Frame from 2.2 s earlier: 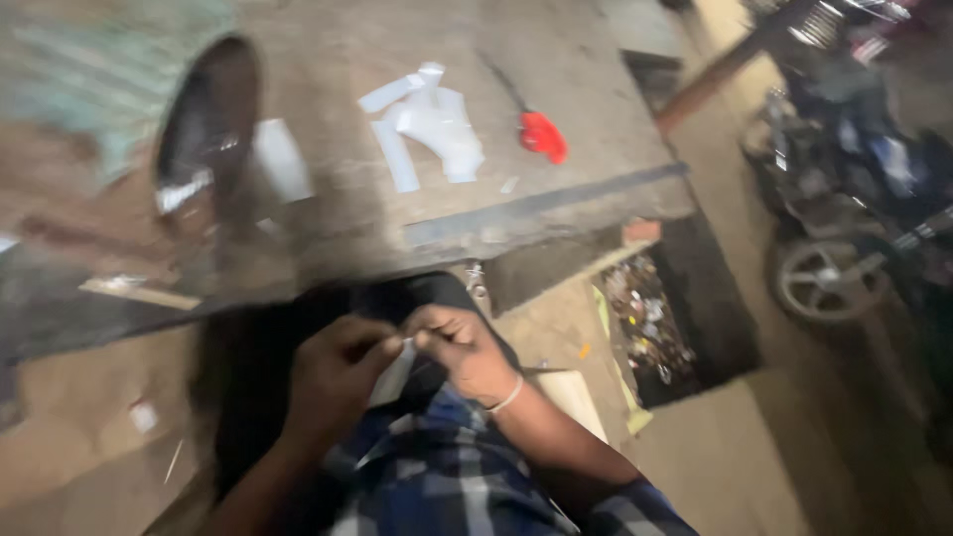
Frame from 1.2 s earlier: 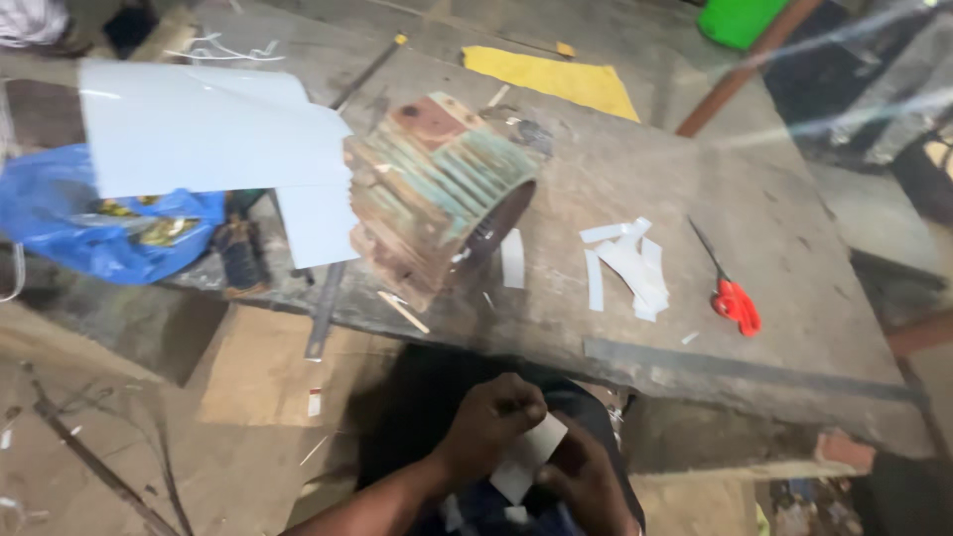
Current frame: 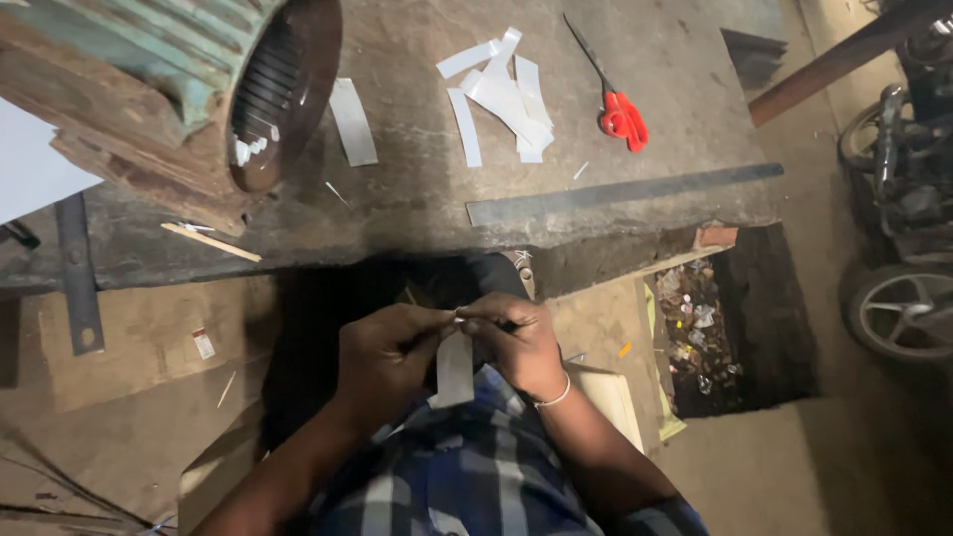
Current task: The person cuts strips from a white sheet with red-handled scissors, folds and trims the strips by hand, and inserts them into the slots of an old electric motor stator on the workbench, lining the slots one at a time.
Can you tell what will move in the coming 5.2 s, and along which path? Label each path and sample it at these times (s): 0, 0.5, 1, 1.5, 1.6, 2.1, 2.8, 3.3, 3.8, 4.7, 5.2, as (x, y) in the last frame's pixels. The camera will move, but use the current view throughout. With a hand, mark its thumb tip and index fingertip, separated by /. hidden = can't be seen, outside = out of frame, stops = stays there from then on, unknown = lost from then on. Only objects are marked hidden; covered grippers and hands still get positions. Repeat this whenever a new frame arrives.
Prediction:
wide white paper strip: (454, 366) (451, 368) (456, 356) (444, 359) (441, 363) (442, 364) (446, 257) (390, 198) (388, 191) (391, 173) (390, 178)
long steel ruler: (625, 192) (625, 192) (625, 192) (625, 192) (625, 192) (625, 192) (625, 192) (631, 174) (616, 168) (577, 140) (576, 145)
left hand: (446, 331)/(446, 315) (447, 327)/(445, 312) (444, 326)/(438, 313) (440, 327)/(442, 328) (440, 331)/(443, 332) (442, 338)/(445, 336) (438, 298)/(439, 281) (440, 251)/(438, 224) (430, 249)/(431, 212) (423, 218)/(430, 186) (417, 226)/(415, 187)
right hand: (469, 327)/(462, 316) (466, 326)/(459, 316) (464, 317)/(463, 315) (460, 324)/(454, 325) (456, 324)/(451, 323) (465, 335)/(454, 335) (510, 250)/(514, 214) (502, 202)/(497, 162) (489, 209)/(490, 164) (439, 155)/(431, 133) (455, 199)/(443, 174)

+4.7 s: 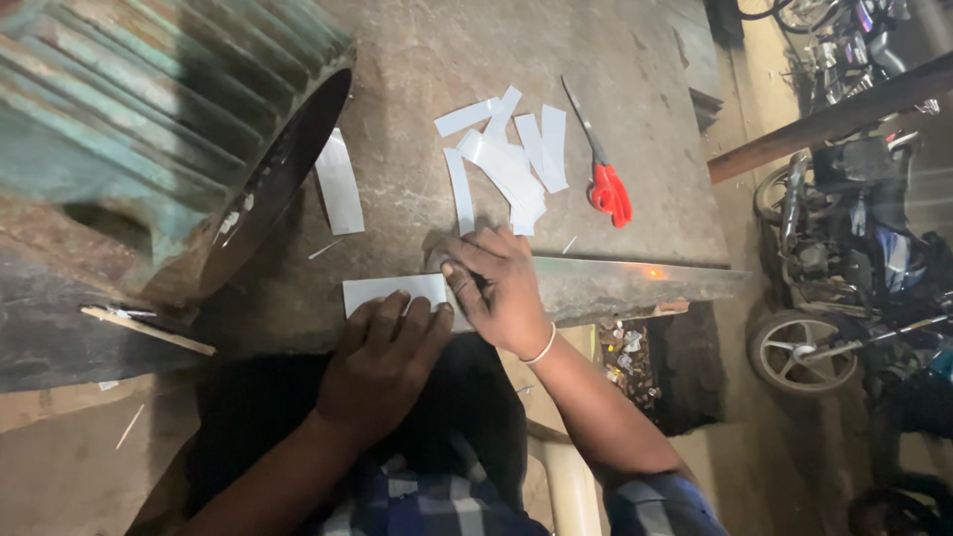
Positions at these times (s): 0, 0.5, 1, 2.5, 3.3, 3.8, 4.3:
wide white paper strip: (396, 290) (393, 293) (444, 322) (428, 305) (424, 466) (386, 445) (318, 262)
left hand: (429, 343)/(439, 308) (420, 348)/(421, 305) (416, 382)/(428, 359) (443, 355)/(449, 309) (413, 457)/(409, 443) (345, 462)/(346, 416) (323, 418)/(319, 401)
right hand: (450, 271)/(443, 249) (463, 318)/(452, 292) (520, 317)/(514, 304) (491, 341)/(481, 322) (441, 453)/(435, 439) (368, 476)/(368, 424) (298, 266)/(306, 233)

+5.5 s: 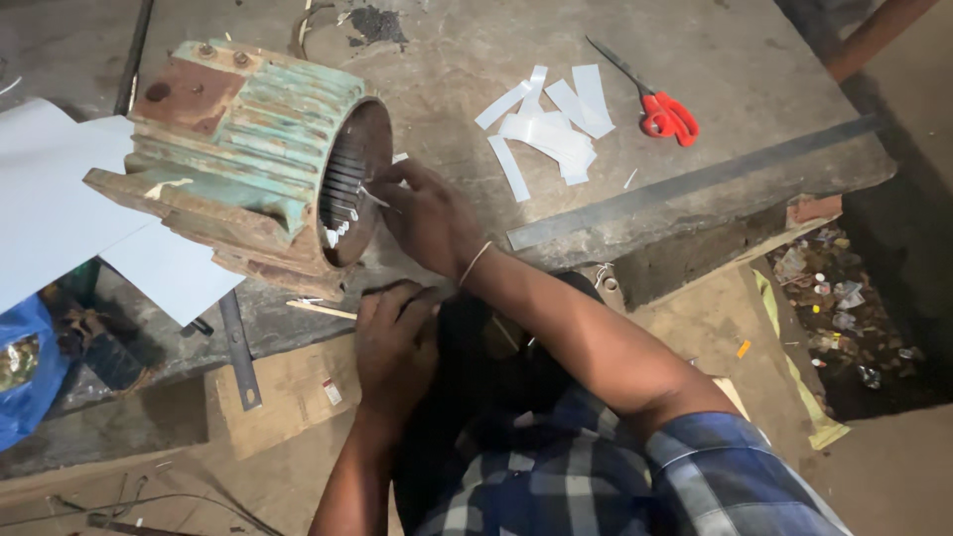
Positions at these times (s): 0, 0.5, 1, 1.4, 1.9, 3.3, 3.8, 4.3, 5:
wide white paper strip: (375, 197) (376, 189) (370, 186) (382, 177) (378, 169) hidden (376, 178) stops
left hand: (435, 311)/(437, 292) (432, 311)/(435, 289) (434, 307)/(438, 286) (134, 288)/(153, 280) (203, 77)/(215, 89) (195, 98)/(196, 98) (210, 78)/(211, 75) (163, 170)/(156, 159) (453, 337)/(453, 321)
right hand: (386, 207)/(373, 191) (393, 209)/(386, 196) (383, 197)/(385, 194) (388, 194)/(380, 175) (391, 172)/(389, 156) (377, 203)/(373, 191) (379, 213)/(367, 195) (559, 95)/(552, 78) (515, 97)/(493, 87)

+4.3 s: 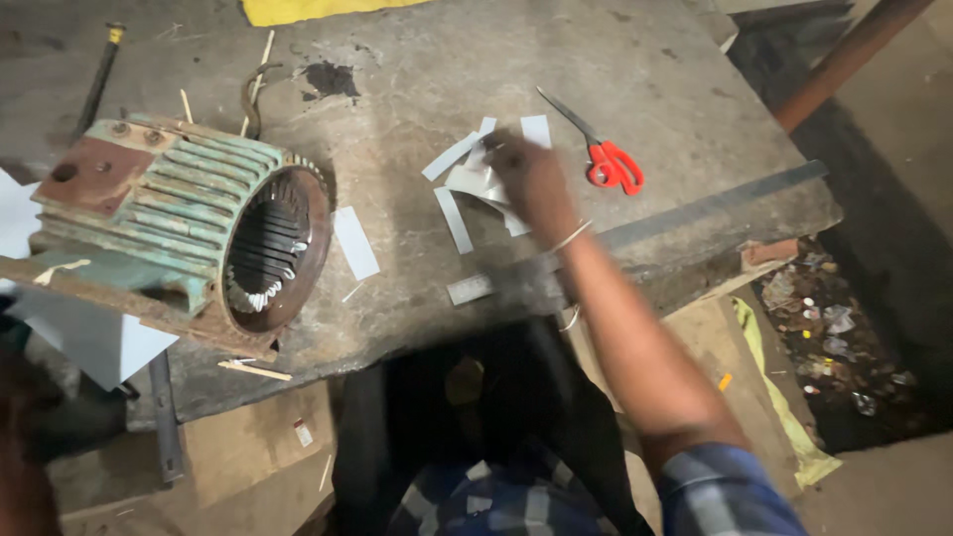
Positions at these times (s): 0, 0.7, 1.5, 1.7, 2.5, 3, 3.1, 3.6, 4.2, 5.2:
narrow white paper strip: (450, 156) (445, 160) (436, 367) (433, 377) (404, 362) (431, 365) (431, 367) (432, 376) (452, 436) (475, 455)
red-handled scissors: (600, 149) (600, 149) (600, 149) (604, 146) (571, 356) (498, 418) (497, 421) (496, 427) (577, 150) (555, 173)
left hand: (53, 258)/(45, 246) (384, 404)/(384, 387) (426, 381)/(439, 376) (418, 398)/(424, 384) (403, 378)/(398, 362) (438, 377)/(429, 365) (437, 382)/(417, 354) (427, 392)/(415, 365) (421, 422)/(427, 407) (446, 432)/(443, 415)
right hand: (489, 156)/(484, 139) (450, 156)/(427, 147) (517, 285)/(520, 281) (602, 153)/(613, 134) (558, 407)/(543, 379) (498, 485)/(495, 460) (497, 484)/(494, 463) (498, 483)/(505, 471) (613, 168)/(601, 153) (468, 427)/(467, 418)

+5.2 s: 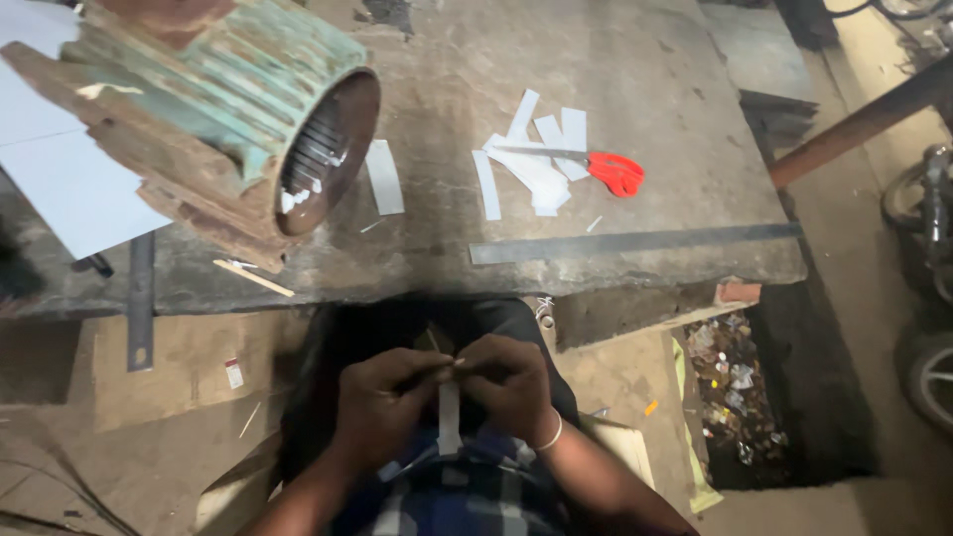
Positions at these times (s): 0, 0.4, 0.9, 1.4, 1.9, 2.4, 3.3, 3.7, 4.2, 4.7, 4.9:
narrow white paper strip: (448, 412) (446, 405) (441, 403) (443, 375) (450, 389) (480, 367) (430, 417) (434, 415) (431, 409) (438, 381) (442, 388)
left hand: (445, 375)/(445, 359) (434, 373)/(436, 357) (436, 367)/(434, 351) (431, 377)/(429, 368) (441, 396)/(438, 391) (408, 395)/(410, 385) (426, 378)/(426, 360) (427, 378)/(429, 364) (429, 374)/(425, 357) (427, 379)/(429, 371) (434, 394)/(434, 385)
right hand: (462, 377)/(464, 368) (453, 364)/(449, 351) (454, 358)/(453, 353) (451, 371)/(447, 365) (455, 392)/(451, 387) (494, 344)/(507, 316) (444, 378)/(446, 365) (447, 372)/(445, 361) (449, 368)/(445, 364) (450, 382)/(450, 378) (451, 379)/(449, 376)

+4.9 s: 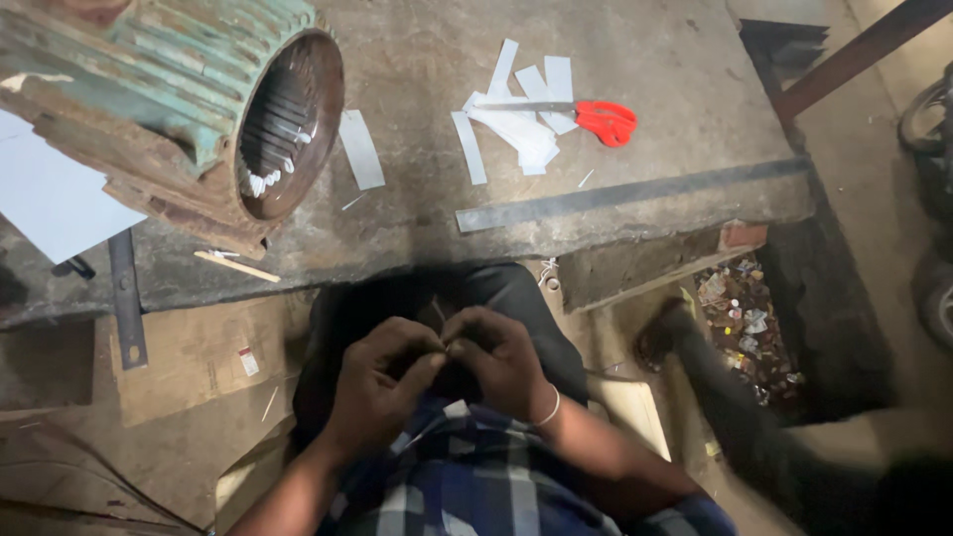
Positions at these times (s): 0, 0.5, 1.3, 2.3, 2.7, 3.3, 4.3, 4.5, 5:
narrow white paper strip: (444, 354) (449, 367) (437, 223) (463, 206) (459, 209) (486, 223) (480, 217) (477, 220) (425, 249)
long steel ruler: (633, 192) (633, 192) (676, 170) (641, 177) (639, 170) (674, 186) (660, 168) stops
left hand: (435, 360)/(435, 352) (449, 346)/(447, 340) (481, 271)/(478, 234) (487, 247)/(496, 209) (482, 244)/(481, 206) (469, 260)/(478, 231) (504, 261)/(512, 219) (502, 256)/(507, 217) (492, 276)/(496, 265)
right hand: (453, 345)/(450, 342) (459, 346)/(456, 345) (560, 182)/(555, 166) (512, 200)/(506, 178) (518, 221)/(508, 202) (548, 190)/(544, 173) (526, 205)/(522, 187) (529, 216)/(521, 193) (535, 229)/(515, 200)

